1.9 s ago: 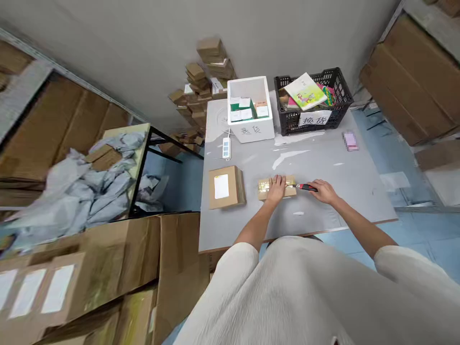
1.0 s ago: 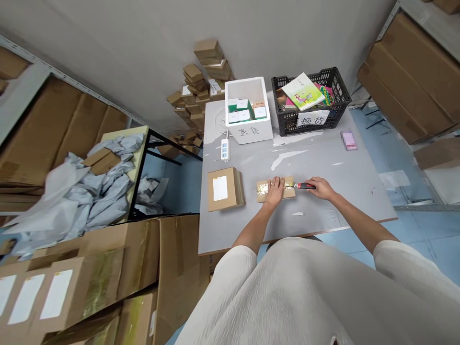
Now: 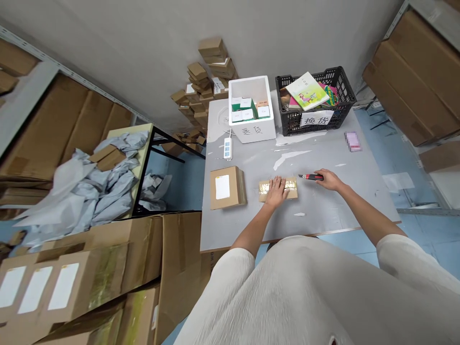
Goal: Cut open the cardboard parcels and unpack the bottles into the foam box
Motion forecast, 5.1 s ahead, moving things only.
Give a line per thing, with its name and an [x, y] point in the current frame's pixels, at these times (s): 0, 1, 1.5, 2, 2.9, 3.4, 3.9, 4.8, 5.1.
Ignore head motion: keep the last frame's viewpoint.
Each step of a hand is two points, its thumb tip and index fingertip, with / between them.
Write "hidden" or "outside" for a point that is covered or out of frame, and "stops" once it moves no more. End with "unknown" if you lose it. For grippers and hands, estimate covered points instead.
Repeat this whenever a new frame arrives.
red and black utility knife: [311, 176] [291, 185] [287, 170] [294, 185] [301, 184] [303, 187] [303, 194] [304, 187] [302, 192]
left hand: [287, 189]/[285, 179] [281, 189]/[277, 180] [280, 201]/[285, 181] [277, 194]/[285, 183] [284, 195]/[287, 186] [284, 195]/[287, 186] [284, 195]/[287, 186] [279, 187]/[285, 175] [280, 188]/[282, 173]
right hand: [315, 181]/[312, 174] [291, 186]/[293, 186] [289, 171]/[292, 170] [294, 183]/[295, 185] [306, 184]/[305, 184] [302, 189]/[305, 189] [300, 193]/[304, 194] [305, 187]/[304, 188] [303, 193]/[301, 189]

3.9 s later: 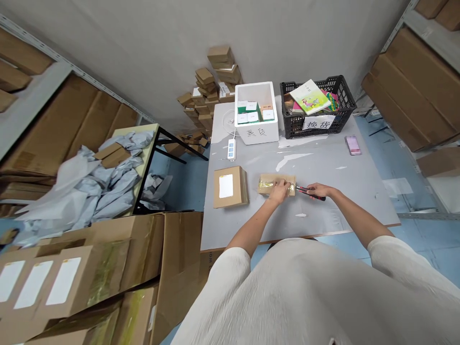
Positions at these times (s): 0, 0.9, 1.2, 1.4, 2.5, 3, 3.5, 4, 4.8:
long taped cardboard parcel: [277, 185] [277, 184] [277, 185] [277, 184] [277, 184] [277, 186] [278, 186] [277, 187] [289, 189]
red and black utility knife: [308, 192] [309, 184] [307, 189] [307, 188] [314, 176] [315, 181] [322, 179] [315, 188] [315, 188]
left hand: [286, 195]/[290, 187] [282, 187]/[288, 176] [283, 188]/[285, 173] [283, 186]/[287, 174] [281, 185]/[287, 176] [280, 188]/[282, 180] [276, 196]/[280, 188] [270, 195]/[272, 191] [275, 196]/[272, 188]
right hand: [303, 193]/[306, 194] [308, 187]/[307, 188] [306, 193]/[304, 190] [307, 192]/[305, 187] [315, 182]/[314, 175] [316, 189]/[317, 185] [318, 189]/[324, 186] [306, 182]/[307, 177] [304, 185]/[300, 179]

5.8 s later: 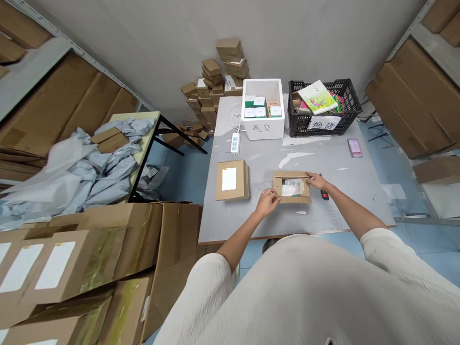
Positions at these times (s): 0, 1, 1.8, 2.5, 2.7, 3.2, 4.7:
white packing sheet: [291, 189] [291, 189] [291, 189] [305, 180] [299, 186] [281, 188] [312, 178]
left hand: [278, 198]/[278, 200] [275, 200]/[276, 179] stops
right hand: [307, 180]/[303, 174] [307, 184]/[305, 173] [297, 183]/[304, 168] [315, 181]/[312, 173] [308, 180]/[305, 179] [288, 194]/[288, 189] [309, 172]/[309, 168]

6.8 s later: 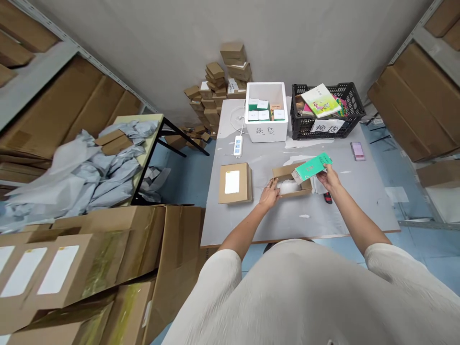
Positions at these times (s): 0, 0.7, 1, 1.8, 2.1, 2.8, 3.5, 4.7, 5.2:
long taped cardboard parcel: [292, 181] [286, 162] stops
green and white product box: [312, 168] [299, 187] [293, 196] [290, 194] stops
left hand: [280, 196]/[280, 196] [276, 181]/[279, 168] [290, 206]/[292, 182] [291, 205]/[285, 191] [289, 204]/[285, 185] [286, 201]/[284, 185] [287, 200]/[284, 185] [287, 203]/[289, 190] [287, 204]/[284, 192]
right hand: [323, 162]/[324, 167] [309, 179]/[311, 186] [299, 188]/[300, 195] [290, 199]/[291, 186] [292, 196]/[287, 186] [293, 198]/[289, 191] [291, 199]/[287, 191] [293, 189]/[289, 181] [297, 189]/[294, 189]

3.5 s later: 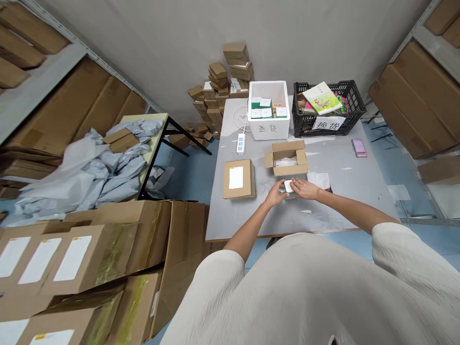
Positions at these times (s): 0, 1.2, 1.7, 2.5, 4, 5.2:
pink bottle: hidden [292, 190] [291, 190] [293, 187] [299, 169] [291, 172]
left hand: [289, 195]/[286, 181] [290, 197]/[291, 185] [289, 198]/[287, 187] [292, 198]/[290, 189] [288, 198]/[284, 180] [297, 185]/[286, 173]
right hand: [294, 194]/[289, 186] [295, 184]/[291, 177] [300, 184]/[296, 184] [293, 192]/[295, 185] [305, 161]/[303, 153] [290, 165]/[294, 163]

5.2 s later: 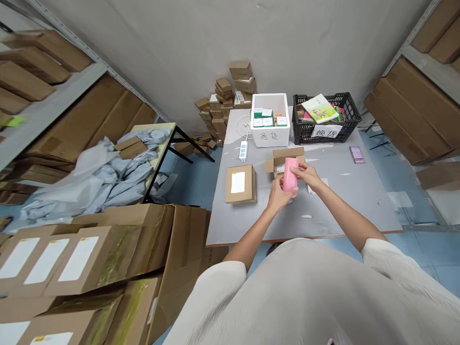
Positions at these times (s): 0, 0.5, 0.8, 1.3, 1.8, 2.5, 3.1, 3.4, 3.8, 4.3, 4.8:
pink bottle: [290, 176] [293, 177] [291, 178] [292, 176] [295, 172] [293, 165] [289, 179] [289, 183] [290, 189] [289, 193] [288, 194]
left hand: [296, 188]/[286, 177] [290, 184]/[295, 181] [296, 185]/[287, 177] [289, 181]/[293, 179] [281, 178]/[283, 180] [281, 186]/[279, 178] [281, 192]/[284, 181] [282, 194]/[285, 184] [282, 196]/[286, 186] [282, 196]/[284, 186] [280, 193]/[276, 185]
right hand: [289, 168]/[293, 167] [297, 162]/[289, 170] [291, 166]/[292, 170] [296, 164]/[292, 169] [299, 160]/[297, 167] [294, 167]/[298, 158] [290, 184]/[292, 171] [291, 191]/[289, 175] [292, 195]/[288, 183] [292, 200]/[288, 189] [294, 190]/[293, 182]

